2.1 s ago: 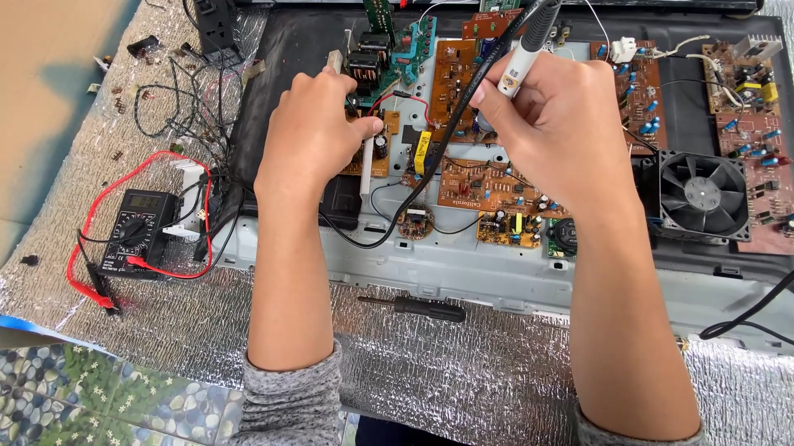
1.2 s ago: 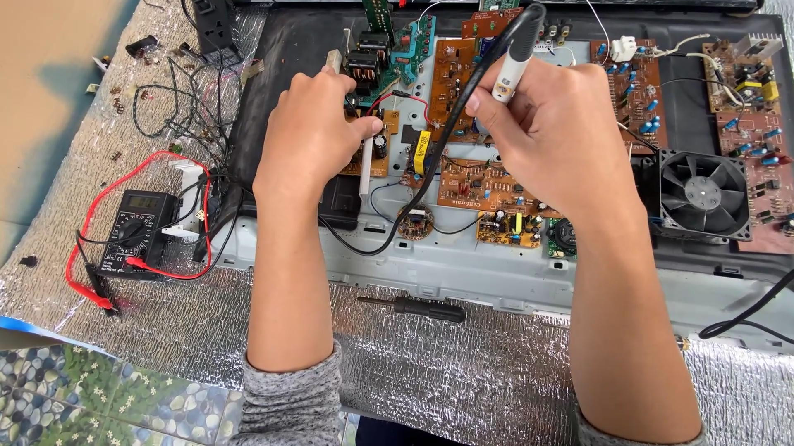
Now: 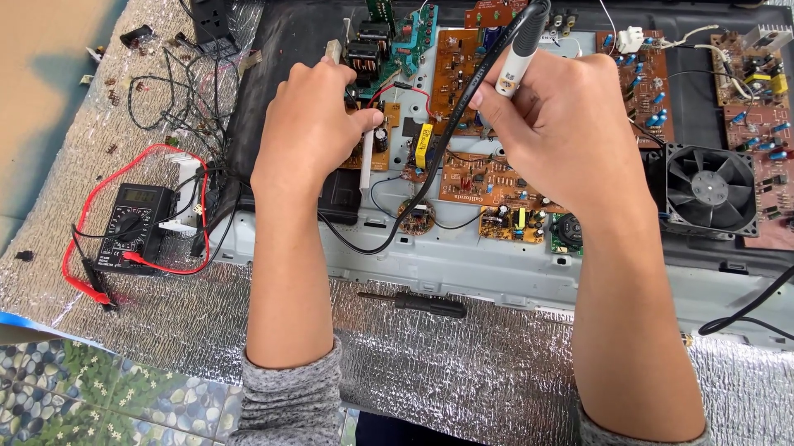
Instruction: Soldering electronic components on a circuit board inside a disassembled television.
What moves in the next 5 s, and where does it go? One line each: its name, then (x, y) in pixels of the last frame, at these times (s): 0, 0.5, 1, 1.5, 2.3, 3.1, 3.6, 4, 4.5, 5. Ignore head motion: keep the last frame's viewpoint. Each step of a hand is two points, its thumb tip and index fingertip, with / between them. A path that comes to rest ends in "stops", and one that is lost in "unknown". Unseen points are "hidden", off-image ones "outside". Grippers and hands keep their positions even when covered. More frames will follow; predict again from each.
white and gray soldering iron: (510, 79) (506, 82) (499, 86) (498, 87) (501, 87) (499, 90) (504, 88) (497, 93) (471, 129) (516, 96)
right hand: (482, 92)/(490, 100) (479, 92)/(484, 95) (476, 103)/(480, 105) (473, 98)/(477, 101) (474, 99)/(479, 100) (478, 102)/(494, 114) (477, 95)/(482, 99) (470, 101)/(478, 106) (452, 142)/(475, 130) (494, 108)/(485, 118)

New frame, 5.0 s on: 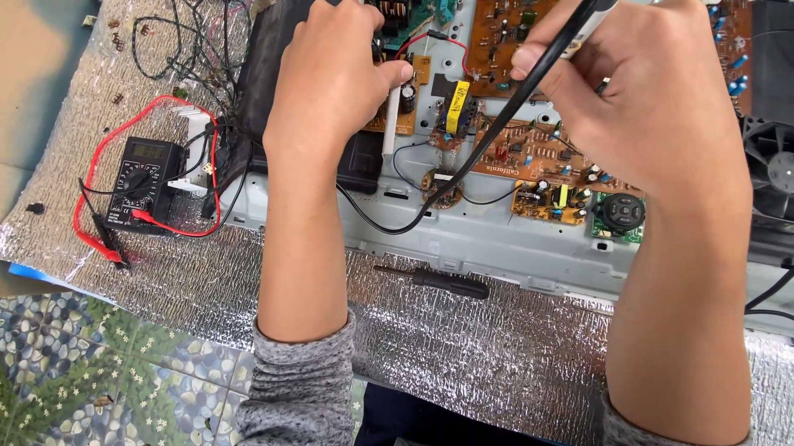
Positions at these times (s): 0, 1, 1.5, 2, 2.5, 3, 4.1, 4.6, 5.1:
white and gray soldering iron: (579, 37) outside outside (568, 25) (545, 44) (547, 42) (576, 32) (569, 38) (594, 17)
right hand: (549, 54)/(537, 65) outside (576, 9)/(565, 28) (534, 44)/(545, 55) (512, 61)/(524, 61) (517, 55)/(530, 51) (529, 45)/(542, 50) (530, 52)/(544, 52) (545, 25)/(554, 48)

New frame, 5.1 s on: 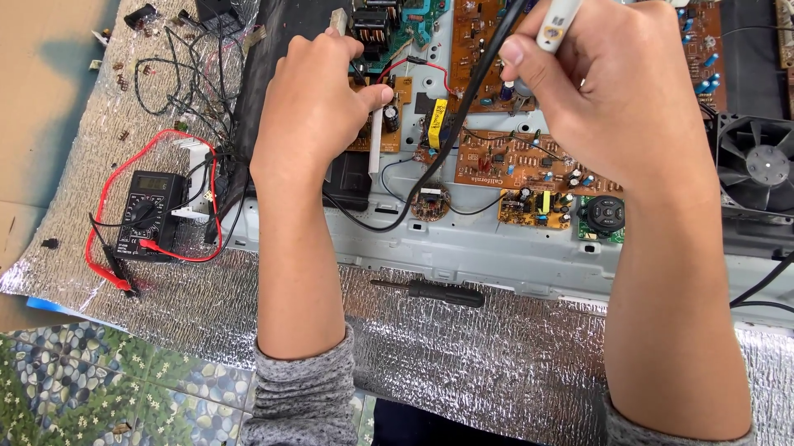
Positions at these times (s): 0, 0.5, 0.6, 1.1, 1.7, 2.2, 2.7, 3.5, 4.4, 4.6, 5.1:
white and gray soldering iron: (555, 30) (564, 12) (556, 16) (550, 26) (539, 35) (547, 29) (550, 26) (575, 27) (648, 49) (589, 96) (558, 118)
left hand: (381, 99)/(355, 55) (382, 99)/(356, 52) (381, 100)/(355, 53) (382, 98)/(355, 52) (382, 98)/(354, 53) (381, 101)/(353, 55) (380, 98)/(356, 61) (376, 95)/(349, 51) (409, 40)/outside (474, 106)/(491, 81) (510, 95)/(516, 79)
right hand: (509, 40)/(520, 61) (521, 25)/(523, 51) (514, 28)/(518, 49) (513, 34)/(518, 52) (493, 44)/(506, 60) (507, 43)/(514, 56) (509, 42)/(516, 56) (508, 37)/(525, 20) (526, 24)/(578, 36) (492, 100)/(567, 91) (506, 126)/(555, 91)

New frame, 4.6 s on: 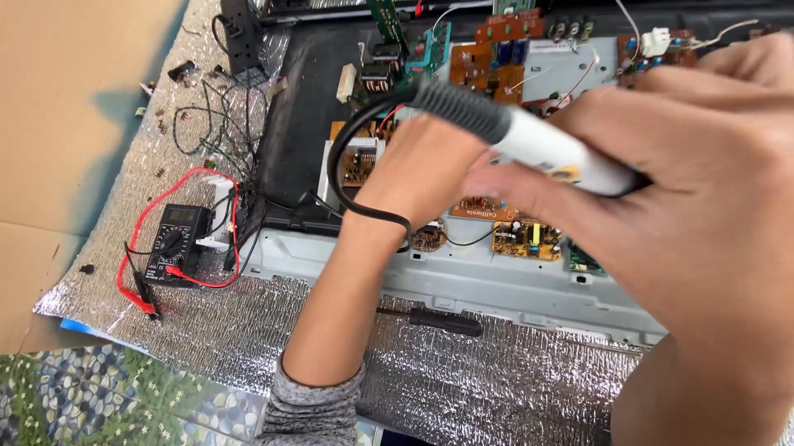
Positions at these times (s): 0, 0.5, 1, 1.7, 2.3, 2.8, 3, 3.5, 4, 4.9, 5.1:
white and gray soldering iron: (564, 159) (540, 175) (576, 155) (558, 169) (545, 175) (549, 177) (550, 178) (557, 175) (553, 174) (564, 174) (567, 175)
left hand: (475, 159)/(490, 138) (508, 150)/(513, 137) (489, 132)/(480, 126) (505, 165)/(511, 140) (514, 174)/(530, 147) (511, 175)/(518, 161) (509, 178)/(516, 166) (500, 183)/(506, 172) (497, 184)/(502, 174) (503, 182)/(530, 144) (513, 179)/(532, 146)
right hand: (485, 159)/(546, 154) (497, 180)/(537, 153) (500, 173)/(543, 162) (501, 178)/(541, 155) (510, 181)/(531, 152) (504, 184)/(532, 152) (502, 191)/(531, 150) (503, 189)/(545, 159) (500, 190)/(545, 161) (513, 183)/(552, 158) (514, 186)/(548, 150)

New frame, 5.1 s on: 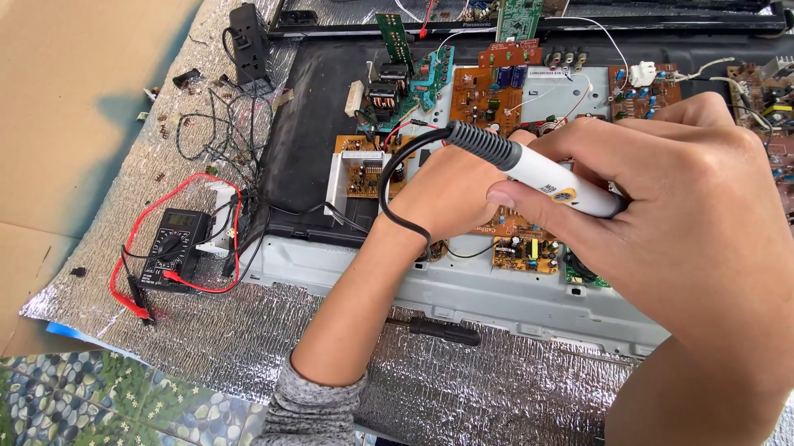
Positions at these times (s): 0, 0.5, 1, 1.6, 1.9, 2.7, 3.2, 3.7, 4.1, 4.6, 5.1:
white and gray soldering iron: (560, 183) (558, 186) (558, 186) (559, 186) (559, 185) (558, 186) (559, 187) (570, 187) (574, 187) (574, 186) (572, 161)
left hand: (505, 187)/(523, 155) (505, 189)/(522, 154) (502, 189)/(527, 144) (504, 191)/(508, 178) (506, 192)/(510, 182) (514, 195)/(519, 184) (520, 192)/(525, 182) (517, 194)/(522, 169) (511, 191)/(516, 172) (518, 193)/(532, 159) (466, 141)/(473, 125)
right hand: (508, 193)/(542, 159) (506, 197)/(541, 169) (507, 196)/(542, 169) (504, 193)/(544, 171) (505, 192)/(549, 173) (513, 197)/(548, 174) (509, 193)/(547, 171) (512, 192)/(553, 190) (509, 195)/(554, 181) (510, 197)/(552, 182) (502, 182)/(551, 162)

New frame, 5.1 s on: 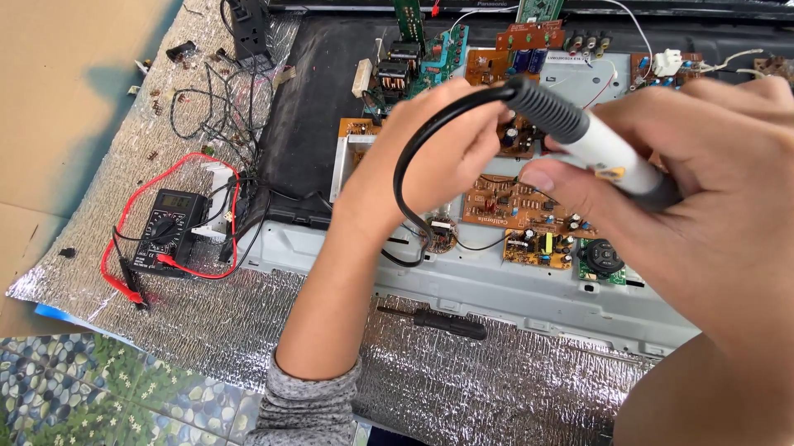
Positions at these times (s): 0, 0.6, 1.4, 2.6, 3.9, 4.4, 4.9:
white and gray soldering iron: (608, 155) (595, 128) (597, 136) (537, 134) (547, 112) (540, 119) (537, 120)
left hand: (488, 130)/(497, 113) (415, 176)/(377, 141) (386, 171)/(383, 99) (435, 181)/(445, 146) (438, 183)/(441, 146) stops
right hand: (529, 175)/(584, 155) (525, 120)/(532, 117) (532, 120)/(544, 125) (496, 154)/(501, 140) (500, 129)/(512, 113) (495, 138)/(506, 122) (495, 137)/(503, 124)

